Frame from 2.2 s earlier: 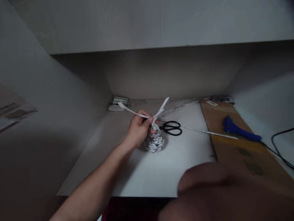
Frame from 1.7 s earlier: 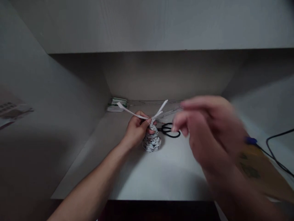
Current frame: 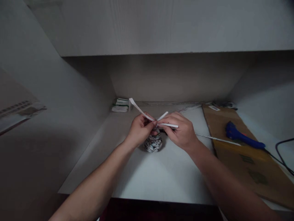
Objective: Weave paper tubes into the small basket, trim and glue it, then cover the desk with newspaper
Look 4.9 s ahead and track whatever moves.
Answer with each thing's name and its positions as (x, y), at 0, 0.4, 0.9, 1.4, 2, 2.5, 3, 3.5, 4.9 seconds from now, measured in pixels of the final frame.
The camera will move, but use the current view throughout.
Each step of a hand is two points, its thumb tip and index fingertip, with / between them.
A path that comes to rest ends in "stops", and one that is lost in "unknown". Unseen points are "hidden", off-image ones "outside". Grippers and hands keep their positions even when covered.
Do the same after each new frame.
small woven paper basket with tube ends: (153, 141) (155, 142) (155, 140) (159, 138) (175, 156) (173, 150) (173, 150) (173, 153) (152, 124)
left hand: (159, 122)/(154, 121) (163, 127)/(159, 126) (163, 126)/(156, 120) (161, 119)/(156, 117) (162, 123)/(157, 123) (160, 120)/(155, 123) (158, 119)/(153, 121) (151, 114)/(146, 121) (157, 118)/(152, 121)
right hand: (162, 125)/(157, 124) (163, 122)/(163, 123) (159, 124)/(162, 121) (159, 120)/(161, 121) (157, 126)/(160, 128) (159, 130)/(161, 129) (156, 128)/(160, 129) (154, 133)/(157, 130) (158, 128)/(154, 127)

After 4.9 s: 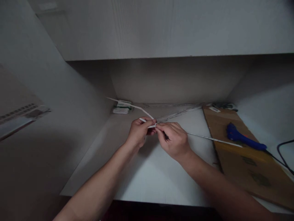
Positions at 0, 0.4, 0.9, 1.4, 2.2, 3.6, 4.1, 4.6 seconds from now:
small woven paper basket with tube ends: (153, 126) (169, 145) (167, 145) (168, 147) (165, 150) (180, 152) (177, 151) (172, 146)
left hand: (158, 120)/(153, 123) (159, 122)/(157, 123) (154, 113)/(159, 116) (162, 119)/(160, 122) (159, 118)/(154, 122) (163, 121)/(157, 124) (157, 118)/(152, 122) (161, 120)/(160, 121)
right hand: (159, 130)/(155, 128) (158, 129)/(159, 131) (158, 128)/(158, 126) (161, 123)/(166, 126) (158, 127)/(161, 127) (161, 130)/(162, 131) (157, 129)/(159, 130) (162, 123)/(163, 124)

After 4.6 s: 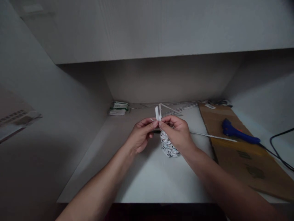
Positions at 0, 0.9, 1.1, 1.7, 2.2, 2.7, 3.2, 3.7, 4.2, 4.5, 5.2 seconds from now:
small woven paper basket with tube ends: (169, 145) (158, 140) (156, 140) (159, 130) (159, 128) (155, 127) (137, 124) (159, 124) (158, 127) (157, 130) (154, 136)
left hand: (157, 120)/(156, 121) (156, 121)/(152, 122) (156, 120)/(151, 121) (158, 130)/(160, 131) (162, 132)/(160, 133) (157, 127)/(154, 128) (157, 129)/(163, 124) (157, 125)/(161, 120) (161, 125)/(159, 123) (159, 122)/(157, 124) (161, 129)/(161, 127)
right hand: (158, 122)/(160, 123) (160, 120)/(158, 114) (160, 118)/(161, 121) (161, 117)/(166, 123) (168, 108)/(164, 124) (156, 126)/(158, 129) (160, 123)/(164, 126) (160, 122)/(162, 124) (161, 128)/(159, 129) (162, 128)/(160, 129) (166, 127)/(162, 129)

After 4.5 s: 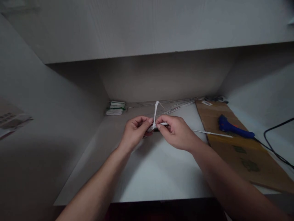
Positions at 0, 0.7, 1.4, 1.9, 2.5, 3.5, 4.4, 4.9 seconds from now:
small woven paper basket with tube ends: (153, 128) (150, 134) (152, 134) (154, 137) (159, 143) (156, 149) (160, 148) (163, 148)
blue hot glue gun: (232, 128) (232, 128) (232, 128) (232, 128) (232, 128) (209, 137) (201, 141) (206, 147)
left hand: (155, 121)/(153, 123) (157, 127)/(157, 125) (160, 130)/(158, 131) (161, 135)/(159, 136) (157, 125)/(155, 126) (160, 127)/(160, 129) (161, 132)/(161, 132) (161, 135)/(159, 134)
right hand: (158, 126)/(156, 128) (162, 125)/(158, 127) (158, 125)/(160, 129) (158, 130)/(163, 133) (198, 125)/(197, 125) (206, 150)/(206, 160) (200, 156)/(200, 165) (204, 164)/(202, 171)

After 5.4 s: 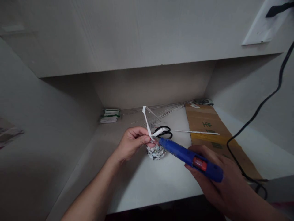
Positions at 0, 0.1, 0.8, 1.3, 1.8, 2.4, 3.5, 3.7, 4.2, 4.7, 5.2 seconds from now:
small woven paper basket with tube ends: (156, 150) (156, 150) (155, 151) (155, 151) (155, 152) (155, 152) (157, 149) (155, 147) (149, 142) stops
blue hot glue gun: (192, 160) (192, 160) (190, 159) (194, 157) (188, 155) (204, 129) (207, 122) (210, 122) stops
left hand: (152, 138)/(150, 138) (152, 138)/(150, 138) (152, 138)/(150, 138) (151, 137)/(150, 137) (152, 138)/(151, 137) (151, 133)/(150, 133) (153, 133)/(151, 135) (152, 131)/(151, 133) (149, 127)/(147, 131) (151, 130)/(150, 132) (151, 130)/(150, 132)
right hand: (195, 169)/(186, 156) (196, 169)/(187, 156) (192, 168)/(184, 158) (190, 164)/(187, 159) (188, 164)/(183, 157) (213, 135)/(206, 126) (199, 122)/(197, 118) (162, 136)/(158, 131) (149, 129)/(149, 129) (151, 129)/(152, 130) (152, 130)/(154, 130)

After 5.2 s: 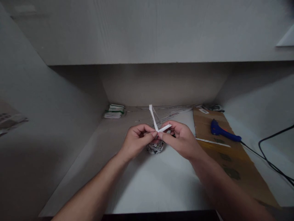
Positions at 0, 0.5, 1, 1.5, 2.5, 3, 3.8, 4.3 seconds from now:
small woven paper basket with tube ends: (156, 145) (155, 145) (155, 145) (155, 145) (129, 148) (122, 147) (123, 146) (122, 135)
black scissors: hidden hidden hidden hidden (163, 136) (160, 131) (166, 125) (176, 119)
left hand: (157, 132)/(156, 134) (157, 133)/(155, 135) (159, 134)/(156, 135) (157, 132)/(155, 134) (136, 126)/(134, 127) (131, 127)/(130, 129) (141, 133)/(142, 135) (152, 145)/(149, 148)
right hand: (158, 133)/(160, 133) (159, 132)/(159, 133) (159, 133)/(160, 133) (158, 132)/(159, 132) (172, 135)/(169, 134) (163, 138)/(162, 135) (160, 132)/(162, 130) (164, 122)/(169, 122)

